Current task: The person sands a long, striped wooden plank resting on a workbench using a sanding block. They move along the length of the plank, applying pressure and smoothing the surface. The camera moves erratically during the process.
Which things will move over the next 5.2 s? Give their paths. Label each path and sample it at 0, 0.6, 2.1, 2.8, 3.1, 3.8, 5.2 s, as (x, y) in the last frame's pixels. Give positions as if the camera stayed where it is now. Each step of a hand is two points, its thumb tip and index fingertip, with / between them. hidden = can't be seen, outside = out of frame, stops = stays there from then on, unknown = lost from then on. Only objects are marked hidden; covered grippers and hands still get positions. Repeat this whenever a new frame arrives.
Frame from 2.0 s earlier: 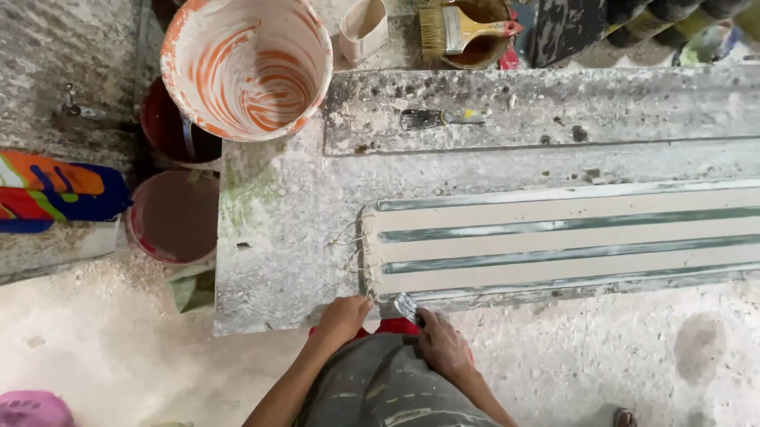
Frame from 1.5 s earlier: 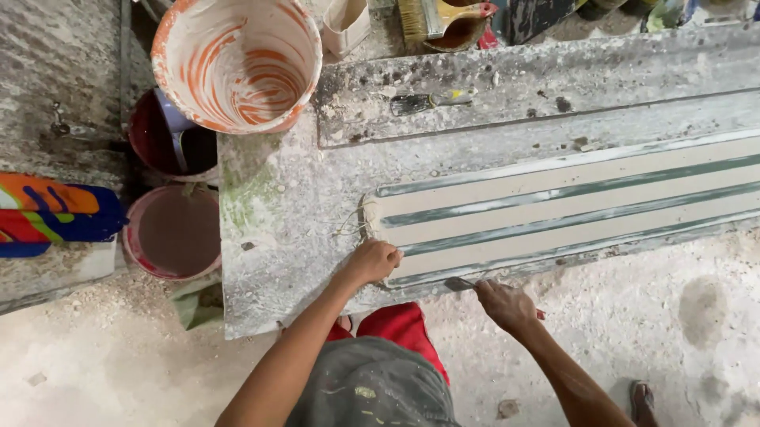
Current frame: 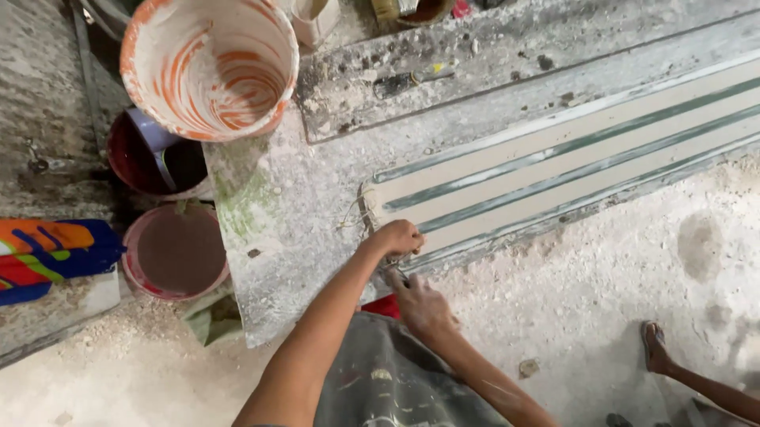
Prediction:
metal putty scraper with red handle: (397, 276) (399, 266) (400, 245) (390, 247) (390, 244) (394, 224) (375, 223)
left hand: (423, 240)/(413, 253) (423, 246)/(413, 258) (408, 220)/(404, 220) (412, 229)/(406, 228) (414, 224)/(410, 224) (404, 282)/(395, 254) (402, 190)/(390, 203)
right hand: (412, 301)/(389, 270) (401, 287)/(393, 259) (401, 269)/(399, 245) (396, 275)/(388, 247) (398, 273)/(390, 245) (395, 235)/(394, 229) (375, 247)/(373, 219)

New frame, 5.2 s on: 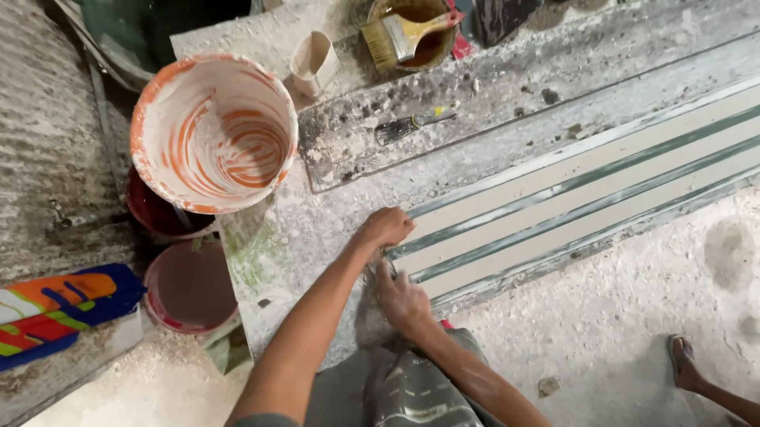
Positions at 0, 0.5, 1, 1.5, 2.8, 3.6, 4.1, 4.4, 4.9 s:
metal putty scraper with red handle: (385, 264) (381, 258) (383, 244) (387, 251) (397, 262) (382, 257) (377, 258) (384, 265) (427, 272)
left hand: (410, 227)/(399, 238) (415, 225)/(403, 238) (414, 226)/(402, 234) (366, 272)/(364, 283) (373, 270)/(376, 282) (391, 304)/(391, 294) (389, 294)/(372, 283) (394, 300)/(391, 300) (402, 334)/(367, 294)
right hand: (385, 290)/(382, 260) (387, 288)/(388, 255) (378, 267)/(381, 241) (383, 265)/(385, 248) (393, 280)/(394, 263) (383, 274)/(385, 257) (381, 281)/(382, 260) (395, 288)/(386, 266) (420, 296)/(424, 273)

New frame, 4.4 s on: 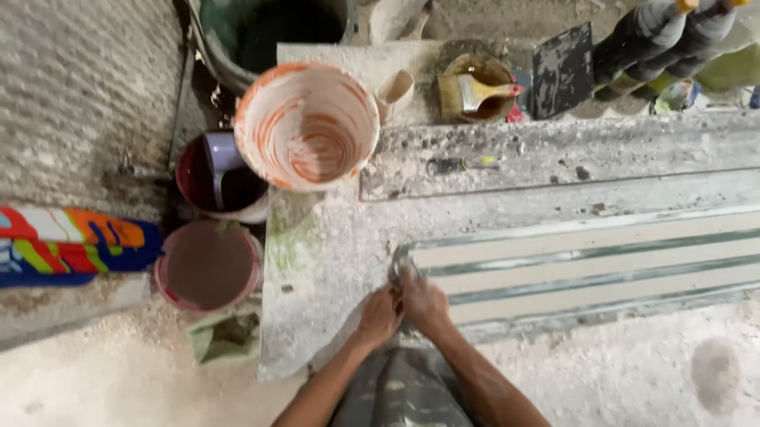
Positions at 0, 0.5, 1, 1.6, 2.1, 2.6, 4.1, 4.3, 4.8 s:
metal putty scraper with red handle: (405, 266) (451, 272) (399, 355) (415, 372) (403, 344) (403, 319) (372, 257) (374, 342) (440, 346)
left hand: (407, 300)/(403, 300) (415, 324)/(386, 285) (402, 309)/(406, 292) (395, 314)/(382, 312) (415, 307)/(408, 306) (416, 307)/(412, 294) (426, 303)/(421, 310) (398, 303)/(391, 301) (405, 321)/(405, 286)
right hand: (410, 289)/(406, 268) (441, 290)/(446, 274) (398, 374)/(396, 350) (412, 385)/(419, 366) (399, 364)/(400, 342) (406, 352)/(406, 325) (364, 345)/(361, 318) (371, 366)/(370, 334) (439, 339)/(440, 333)

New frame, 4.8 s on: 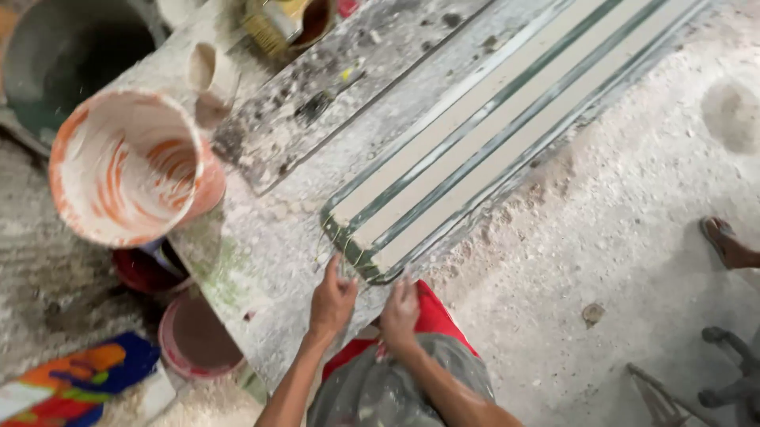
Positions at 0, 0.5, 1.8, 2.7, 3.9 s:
metal putty scraper with red handle: (404, 282) (437, 257) (388, 306) (575, 117) (575, 148)
left hand: (355, 285)/(339, 255) (375, 272)/(354, 248) (416, 223)/(395, 200) (489, 148)/(474, 120) (526, 109)/(498, 85)
right hand: (395, 278)/(401, 271) (435, 260)/(439, 250) (391, 316)/(392, 314) (574, 115)/(559, 125) (584, 136)/(557, 148)

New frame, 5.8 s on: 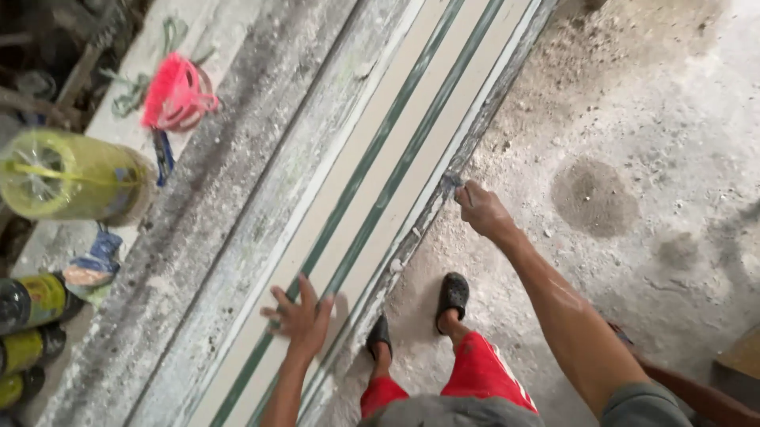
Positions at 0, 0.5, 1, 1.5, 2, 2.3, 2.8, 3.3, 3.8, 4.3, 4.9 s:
metal putty scraper with red handle: (452, 184) (401, 309) (386, 297) (472, 186) (598, 22) (613, 16) (546, 129) (534, 116) (544, 87) (627, 1) outside
left hand: (327, 304)/(297, 285) (324, 268)/(297, 259) (327, 269)/(307, 252) (334, 274)/(308, 262) (421, 109)/(388, 95) (425, 114)/(391, 104) (427, 126)/(397, 111) (427, 135)/(399, 121) (431, 135)/(401, 123) (461, 107)/(425, 102) outside
right hand: (459, 193)/(459, 210) (423, 324)/(411, 321) (384, 294)/(392, 276) (465, 197)/(471, 184) (602, 18)/(576, 38) (612, 19)/(592, 30) (554, 122)/(541, 129) (538, 121)/(536, 118) (545, 87)/(544, 87) (623, 10)/(620, 19) outside

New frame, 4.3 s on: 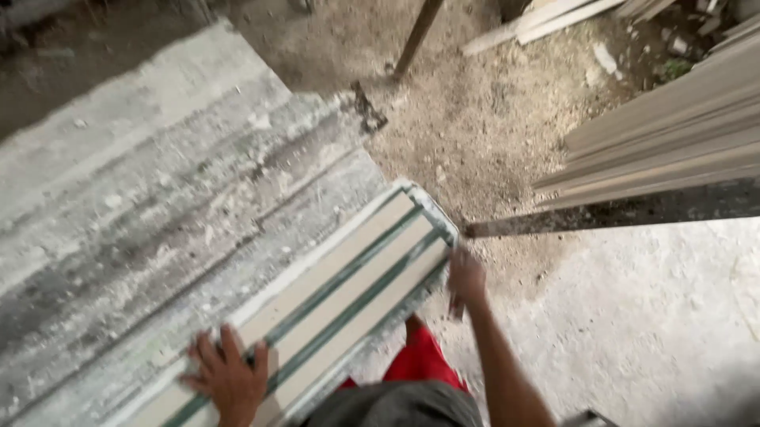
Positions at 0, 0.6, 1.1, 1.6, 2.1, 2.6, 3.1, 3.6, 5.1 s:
metal putty scraper with red handle: (457, 251) (487, 177) (463, 153) (491, 189) (471, 170) (440, 145) (494, 183) (508, 183) (476, 159)
left hand: (265, 344)/(228, 327) (387, 207)/(355, 200) (386, 216)/(355, 209) (386, 213)/(349, 206) (391, 214)/(358, 204) (398, 216)/(366, 204) (408, 216)/(372, 206) (412, 219)/(379, 209) (384, 148)/(352, 150)
right hand: (451, 261)/(451, 262) (489, 186)/(482, 182) (476, 155)/(478, 170) (491, 192)/(492, 192) (469, 179)/(465, 174) (448, 157)/(446, 156) (490, 182)/(478, 168) (508, 195)/(499, 185) (476, 174)/(493, 175)

